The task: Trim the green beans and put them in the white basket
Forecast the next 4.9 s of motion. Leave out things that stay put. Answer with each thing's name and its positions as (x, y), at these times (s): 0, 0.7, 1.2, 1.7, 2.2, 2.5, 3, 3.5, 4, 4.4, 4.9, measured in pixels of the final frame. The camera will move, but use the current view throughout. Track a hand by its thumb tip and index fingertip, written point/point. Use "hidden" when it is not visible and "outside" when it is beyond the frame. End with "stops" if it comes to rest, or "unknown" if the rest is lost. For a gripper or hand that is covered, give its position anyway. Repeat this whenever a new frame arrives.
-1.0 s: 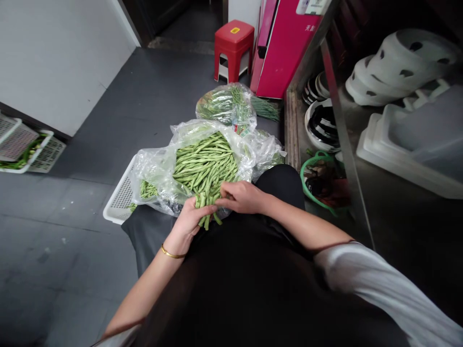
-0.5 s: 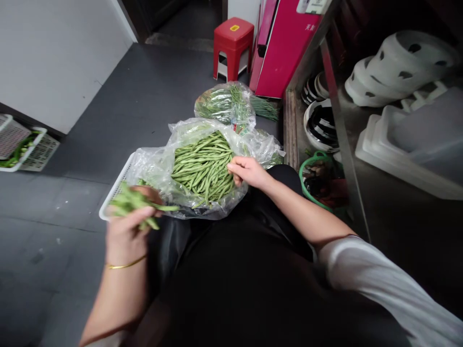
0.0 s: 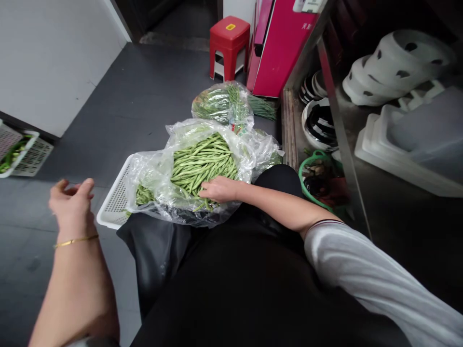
bunch of green beans: hidden (209, 186) (205, 195) (211, 207) (207, 196) (210, 208) (204, 214) (202, 205) (214, 211) (196, 213) (205, 215)
green bean: hidden hidden hidden hidden hidden hidden hidden (213, 192) (222, 203) (210, 205) (221, 192)
left hand: (88, 177)/(104, 184) (216, 196)/(212, 194) (214, 207)/(218, 206) (213, 199)/(215, 201) (216, 199)/(210, 193) (219, 216)/(212, 219) (213, 211)/(211, 212) (214, 202)/(214, 205) (230, 212)/(231, 211) (212, 214)/(216, 220) (219, 210)/(214, 209)
right hand: (208, 192)/(205, 194) (230, 217)/(237, 221) (226, 180)/(221, 191) (209, 211)/(209, 216) (213, 212)/(223, 214) (219, 203)/(221, 198) (216, 168)/(217, 177) (211, 182)/(215, 181) (233, 223)/(239, 224) (225, 184)/(231, 191) (219, 199)/(226, 202)

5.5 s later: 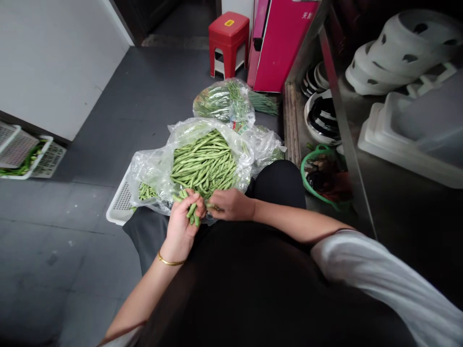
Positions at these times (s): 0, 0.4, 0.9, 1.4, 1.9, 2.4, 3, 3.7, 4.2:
bunch of green beans: (190, 208) (198, 206) (201, 213) (185, 219) (198, 206) (199, 215) (205, 221) (198, 209) (207, 222)
green bean: (213, 206) (218, 198) hidden hidden hidden hidden hidden hidden hidden
green bean: hidden hidden hidden hidden (194, 204) (188, 194) (223, 195) (208, 220) hidden
left hand: (200, 195)/(195, 197) (213, 201)/(209, 202) (206, 205)/(203, 207) (194, 212)/(192, 214) (204, 191)/(204, 191) (208, 201)/(208, 201) (224, 219)/(223, 216) (215, 204)/(208, 205) (223, 224)/(219, 221)
right hand: (209, 207)/(216, 208) (211, 206)/(218, 198) (220, 182)/(216, 194) (203, 181)/(207, 184) (225, 208)/(227, 213) (223, 241)/(229, 241) (217, 187)/(226, 189) (214, 208)/(219, 209) (219, 217)/(229, 220)

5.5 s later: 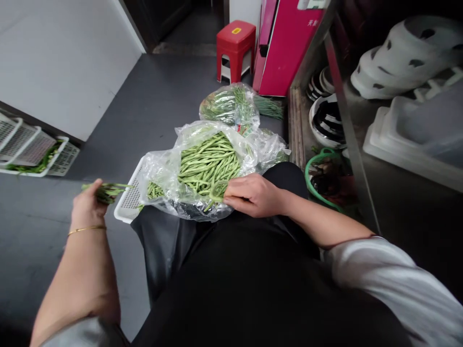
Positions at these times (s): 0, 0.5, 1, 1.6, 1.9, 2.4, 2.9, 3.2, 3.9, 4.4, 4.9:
green bean: hidden (203, 203) (208, 183) (239, 154) (241, 153) (240, 159) (222, 190) (226, 186) (210, 196) (212, 203) hidden
left hand: (104, 180)/(98, 188) (200, 208)/(208, 211) (208, 191)/(210, 189) (221, 201)/(217, 210) (222, 194)/(226, 199) (217, 199)/(218, 202) (225, 187)/(222, 197) (232, 201)/(230, 201) (221, 197)/(216, 203) (221, 208)/(221, 213) (211, 214)/(217, 213)
right hand: (225, 200)/(232, 205) (217, 223)/(221, 220) (231, 193)/(237, 198) (237, 151)/(239, 157) (243, 150)/(243, 156) (245, 144)/(247, 155) (218, 198)/(218, 198) (225, 189)/(231, 194) (217, 211)/(224, 212) (219, 189)/(220, 200) (214, 186)/(220, 190)

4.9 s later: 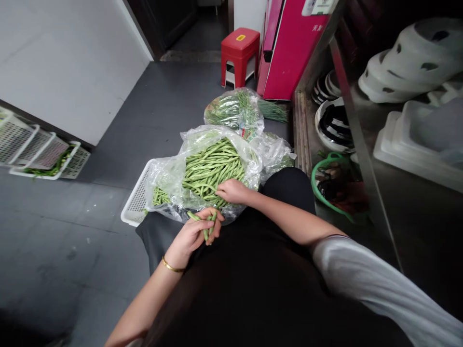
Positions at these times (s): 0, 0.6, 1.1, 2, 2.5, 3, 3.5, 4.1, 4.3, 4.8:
bunch of green beans: (205, 224) (221, 212) (220, 220) (198, 215) (205, 214) (202, 204) (199, 215) (206, 219) (200, 220) (208, 205)
left hand: (215, 221)/(220, 220) (232, 207)/(224, 214) (230, 219)/(221, 225) (211, 209)/(210, 211) (204, 196)/(216, 203) (203, 190)/(201, 195) (204, 210)/(204, 203) (208, 202)/(216, 201) (211, 205)/(216, 206) (218, 201)/(217, 207)
right hand: (218, 192)/(224, 195) (236, 234)/(242, 237) (226, 208)/(235, 216) (224, 182)/(224, 182) (224, 183)/(224, 184) (212, 214)/(215, 211) (228, 186)/(229, 185) (221, 181)/(221, 180) (219, 169)/(221, 169) (234, 216)/(234, 217)

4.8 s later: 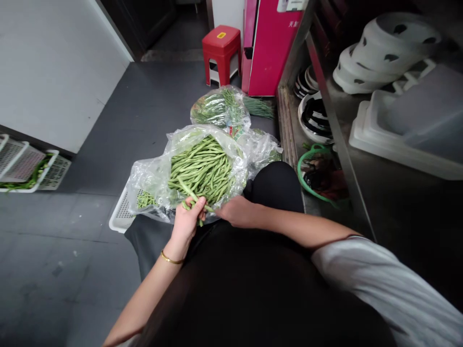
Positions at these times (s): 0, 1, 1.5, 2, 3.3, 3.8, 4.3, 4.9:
bunch of green beans: (195, 204) (205, 216) (202, 224) (186, 216) (178, 220) (192, 214) (193, 206) (195, 214)
green bean: hidden hidden hidden hidden hidden (199, 194) (193, 179) (211, 196)
left hand: (205, 199)/(204, 205) (216, 215)/(209, 217) (216, 223)/(209, 223) (193, 206)/(195, 203) (187, 214)/(188, 214) (199, 199)/(204, 202) (206, 197)/(205, 195) (203, 201)/(203, 201)
right hand: (223, 213)/(223, 214) (215, 224)/(218, 215) (211, 221)/(219, 227) (224, 178)/(228, 178) (210, 207)/(214, 204) (202, 184)/(205, 184) (233, 225)/(231, 224) (206, 201)/(206, 204)

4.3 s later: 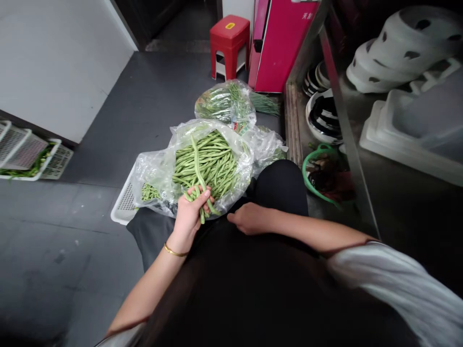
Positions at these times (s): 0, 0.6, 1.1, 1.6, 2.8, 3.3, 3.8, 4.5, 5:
bunch of green beans: (198, 200) (200, 209) (195, 202) (209, 207) hidden hidden hidden hidden hidden
green bean: (198, 173) (217, 192) (218, 193) hidden hidden hidden hidden hidden hidden
green bean: hidden hidden hidden hidden hidden (229, 195) (213, 190) (210, 206) (210, 199)
left hand: (211, 193)/(209, 190) (208, 196)/(207, 197) (209, 197)/(202, 192) (219, 213)/(215, 189) (110, 182)/(100, 176) (227, 188)/(230, 189) (216, 204)/(220, 209) (214, 199)/(212, 204) (215, 205)/(216, 208)
right hand: (236, 222)/(234, 220) (212, 196)/(211, 200) (214, 209)/(222, 211) (219, 203)/(225, 200) (192, 162)/(195, 162) (235, 203)/(239, 208) (214, 178)/(223, 184) (209, 206)/(214, 205) (215, 199)/(221, 193)

